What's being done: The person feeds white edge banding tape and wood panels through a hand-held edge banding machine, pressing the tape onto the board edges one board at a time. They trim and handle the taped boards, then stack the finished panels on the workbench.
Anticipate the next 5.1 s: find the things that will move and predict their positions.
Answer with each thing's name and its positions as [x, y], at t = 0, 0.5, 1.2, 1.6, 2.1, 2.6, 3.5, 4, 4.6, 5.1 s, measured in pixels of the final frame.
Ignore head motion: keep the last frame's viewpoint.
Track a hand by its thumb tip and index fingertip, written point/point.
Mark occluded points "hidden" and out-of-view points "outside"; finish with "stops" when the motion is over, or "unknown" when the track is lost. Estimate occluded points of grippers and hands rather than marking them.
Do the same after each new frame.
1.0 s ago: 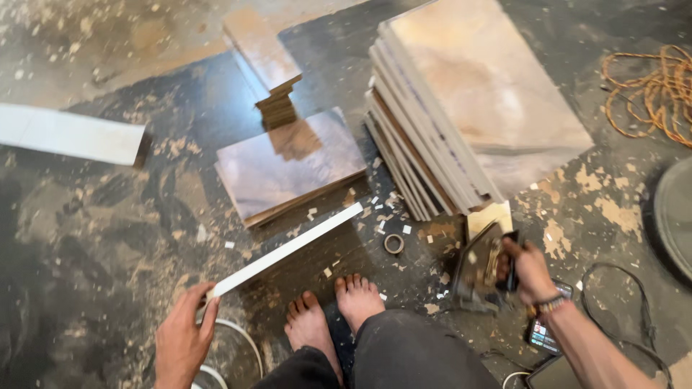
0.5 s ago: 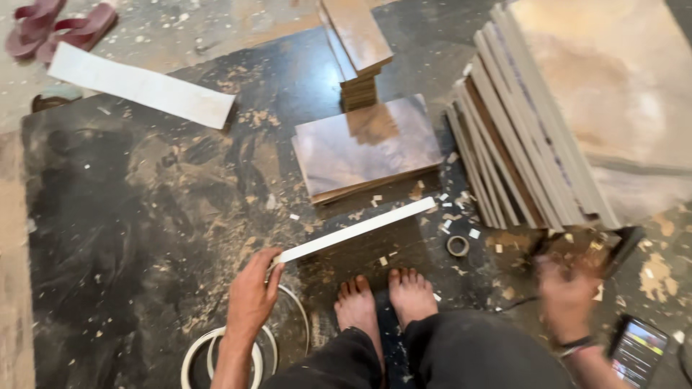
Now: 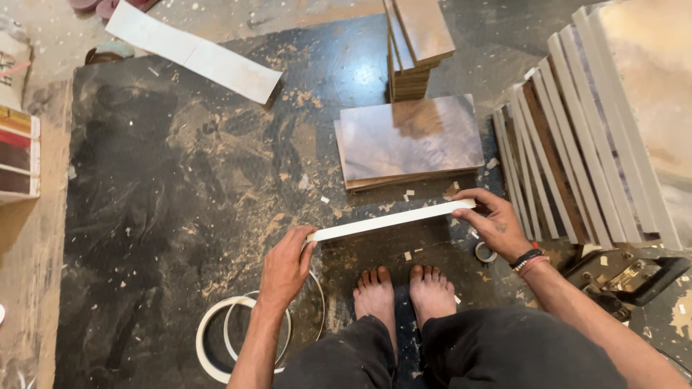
marble-patterned wood panel with white edge banding: [391, 220] [392, 220] [397, 222] [389, 225] [392, 224] [416, 221] [409, 222] [409, 221] [410, 219] [404, 263]
left hand: [314, 243]/[312, 230] [315, 240]/[313, 228] [319, 247]/[315, 232] [331, 242]/[325, 220] [387, 237]/[370, 192] [355, 244]/[344, 215] [355, 240]/[343, 211] [356, 240]/[343, 213] [364, 239]/[347, 205] [338, 270]/[343, 271]
right hand: [455, 213]/[454, 200] [456, 187]/[455, 183] [312, 221]/[318, 189] [426, 188]/[432, 186] [428, 184]/[433, 185] [343, 209]/[365, 210] [481, 171]/[468, 186] [479, 200]/[482, 208] [489, 198]/[486, 211] [452, 250]/[451, 251]

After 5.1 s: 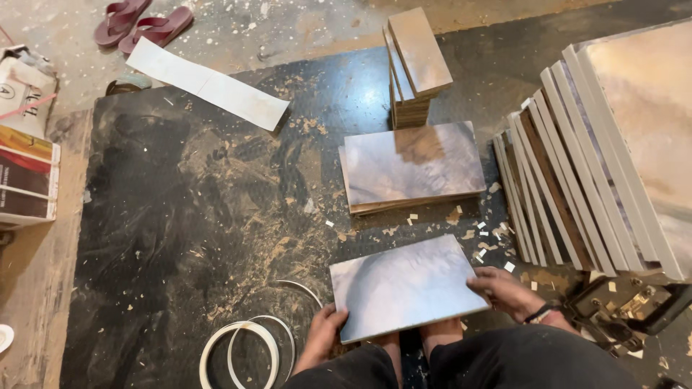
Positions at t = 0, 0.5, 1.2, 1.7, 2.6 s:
marble-patterned wood panel with white edge banding: [409, 287] [466, 223] outside outside hidden
left hand: [342, 295]/[348, 295] [314, 238]/[306, 205] [321, 274]/[331, 265] [337, 292]/[345, 286] [329, 289]/[307, 294]
right hand: [456, 275]/[456, 275] [558, 252]/[577, 230] outside [461, 314]/[478, 272] [430, 222]/[427, 187]

